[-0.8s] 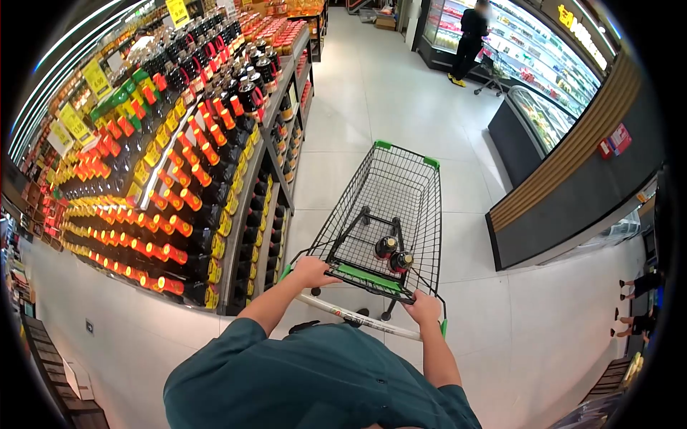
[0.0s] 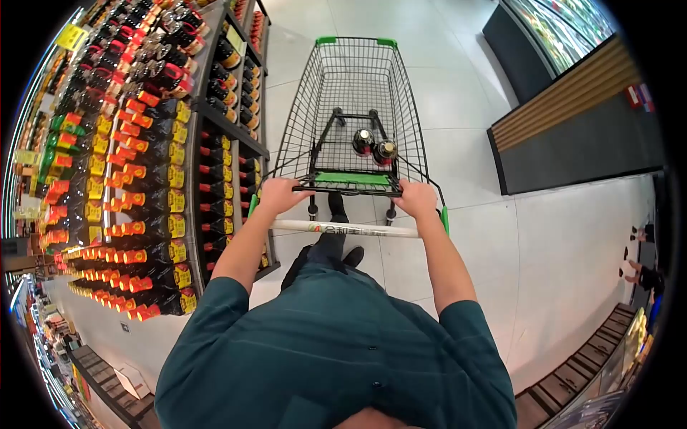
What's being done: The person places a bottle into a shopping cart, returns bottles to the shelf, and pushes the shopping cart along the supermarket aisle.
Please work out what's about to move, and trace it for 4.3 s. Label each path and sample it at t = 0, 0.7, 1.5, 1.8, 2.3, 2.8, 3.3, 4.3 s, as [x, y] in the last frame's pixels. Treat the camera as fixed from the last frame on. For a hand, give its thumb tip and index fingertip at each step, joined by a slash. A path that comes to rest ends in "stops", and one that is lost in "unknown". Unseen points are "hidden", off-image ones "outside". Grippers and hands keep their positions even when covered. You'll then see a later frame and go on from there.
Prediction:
wire shopping cart with green trim: [353, 127] [343, 73] [329, 35] [329, 18] [330, 1] outside outside outside
dark sauce bottle with red handle: [385, 152] [370, 97] [356, 48] [360, 32] [359, 12] [346, 2] outside [340, 6]
left hand: [313, 194]/[296, 189] [316, 138]/[299, 138] [316, 78]/[298, 86] [317, 58]/[301, 67] [316, 34]/[302, 44] [311, 23]/[297, 31] [303, 13]/[290, 21] outside/[290, 0]
right hand: [392, 198]/[404, 189] [388, 137]/[403, 135] [383, 78]/[391, 73] [381, 60]/[388, 57] [371, 33]/[378, 31] [363, 21]/[370, 18] [355, 12]/[359, 9] [337, 10]/[342, 13]

